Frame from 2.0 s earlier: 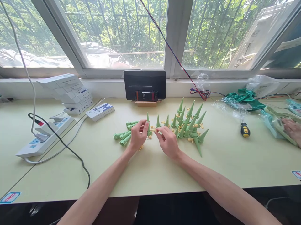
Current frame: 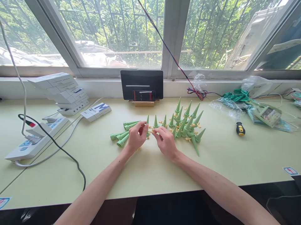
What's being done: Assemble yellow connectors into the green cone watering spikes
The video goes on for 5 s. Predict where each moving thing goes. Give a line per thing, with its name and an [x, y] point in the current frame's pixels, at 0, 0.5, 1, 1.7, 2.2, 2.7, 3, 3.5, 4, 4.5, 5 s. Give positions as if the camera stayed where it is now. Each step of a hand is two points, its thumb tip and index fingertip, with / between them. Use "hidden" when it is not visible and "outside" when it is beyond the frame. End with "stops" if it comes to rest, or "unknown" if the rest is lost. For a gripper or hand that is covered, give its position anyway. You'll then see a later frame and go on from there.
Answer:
yellow connector: [151, 130] [152, 130] [152, 130] [156, 130] [156, 131] [157, 132] [157, 131] [156, 130] stops
left hand: [148, 126]/[148, 126] [148, 126]/[148, 126] [148, 127]/[149, 125] [154, 133]/[153, 121] [156, 133]/[153, 120] [157, 134]/[154, 120] [156, 133]/[153, 121] [156, 132]/[153, 121] [154, 131]/[152, 120] stops
right hand: [155, 133]/[151, 133] [155, 132]/[152, 133] [154, 132]/[153, 134] [158, 130]/[157, 132] [162, 127]/[157, 133] [165, 126]/[158, 133] [164, 126]/[157, 133] [160, 128]/[156, 132] [157, 130]/[155, 128] [156, 131]/[155, 125] [156, 131]/[154, 126]

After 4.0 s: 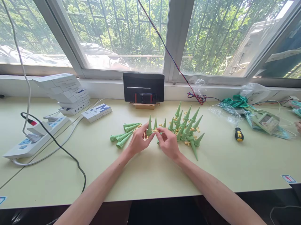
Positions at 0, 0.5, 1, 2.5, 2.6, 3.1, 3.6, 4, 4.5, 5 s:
right hand: [157, 133]/[155, 130] [156, 133]/[155, 128] [156, 134]/[154, 128] [155, 135]/[152, 133] [155, 134]/[152, 134] [156, 134]/[153, 135] [154, 134]/[151, 138] stops

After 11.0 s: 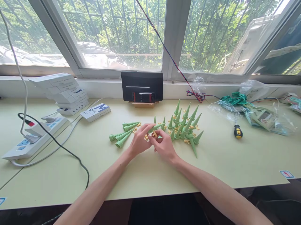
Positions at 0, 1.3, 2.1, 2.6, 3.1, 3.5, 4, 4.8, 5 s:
right hand: [149, 137]/[152, 138] [151, 134]/[152, 141] [152, 133]/[151, 141] stops

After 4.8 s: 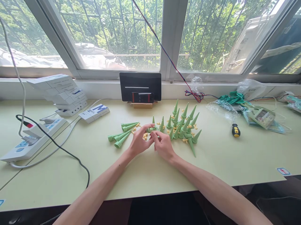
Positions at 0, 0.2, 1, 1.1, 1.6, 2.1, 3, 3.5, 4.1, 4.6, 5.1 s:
green cone watering spike: [152, 129] [151, 129] [155, 127] [156, 127] [155, 129] [153, 130] [150, 133] [151, 131] [152, 130] [148, 133] [146, 132]
yellow connector: hidden hidden [158, 127] [159, 127] [158, 127] [156, 128] [154, 131] [155, 131] [156, 131] [153, 129] [152, 129]
left hand: [154, 135]/[154, 126] [154, 134]/[154, 126] [154, 134]/[155, 123] [151, 130]/[151, 122] [146, 127]/[150, 124] [150, 126]/[150, 126] [150, 128]/[151, 124] [152, 131]/[153, 125] [153, 131]/[154, 126] [150, 127]/[150, 123] [148, 126]/[148, 124]
right hand: [152, 132]/[149, 139] [153, 132]/[149, 138] [160, 129]/[156, 134] [161, 128]/[157, 133] [160, 128]/[155, 129] [157, 129]/[153, 129] [154, 132]/[154, 132] [155, 131]/[155, 137] [155, 129]/[156, 136] [154, 131]/[155, 129] [155, 134]/[150, 127]

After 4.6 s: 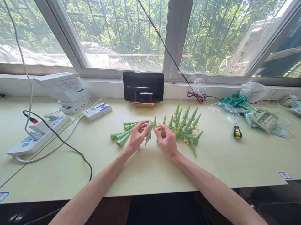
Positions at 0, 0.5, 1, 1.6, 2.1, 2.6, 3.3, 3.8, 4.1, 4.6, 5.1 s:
green cone watering spike: [150, 132] [148, 131] [150, 133] [149, 135] [149, 136] [148, 138] [150, 137] [152, 135] stops
left hand: [152, 126]/[152, 122] [150, 126]/[150, 123] [151, 127]/[151, 125] [152, 127]/[153, 128] [152, 128]/[153, 128] [152, 128]/[153, 131] [153, 128]/[155, 129] [154, 129]/[156, 126] stops
right hand: [156, 130]/[157, 128] [157, 133]/[152, 126] [157, 133]/[153, 127] [158, 134]/[153, 129] [158, 133]/[154, 129] [157, 134]/[153, 134] [157, 134]/[155, 135] [158, 133]/[157, 136] [158, 132]/[159, 138] stops

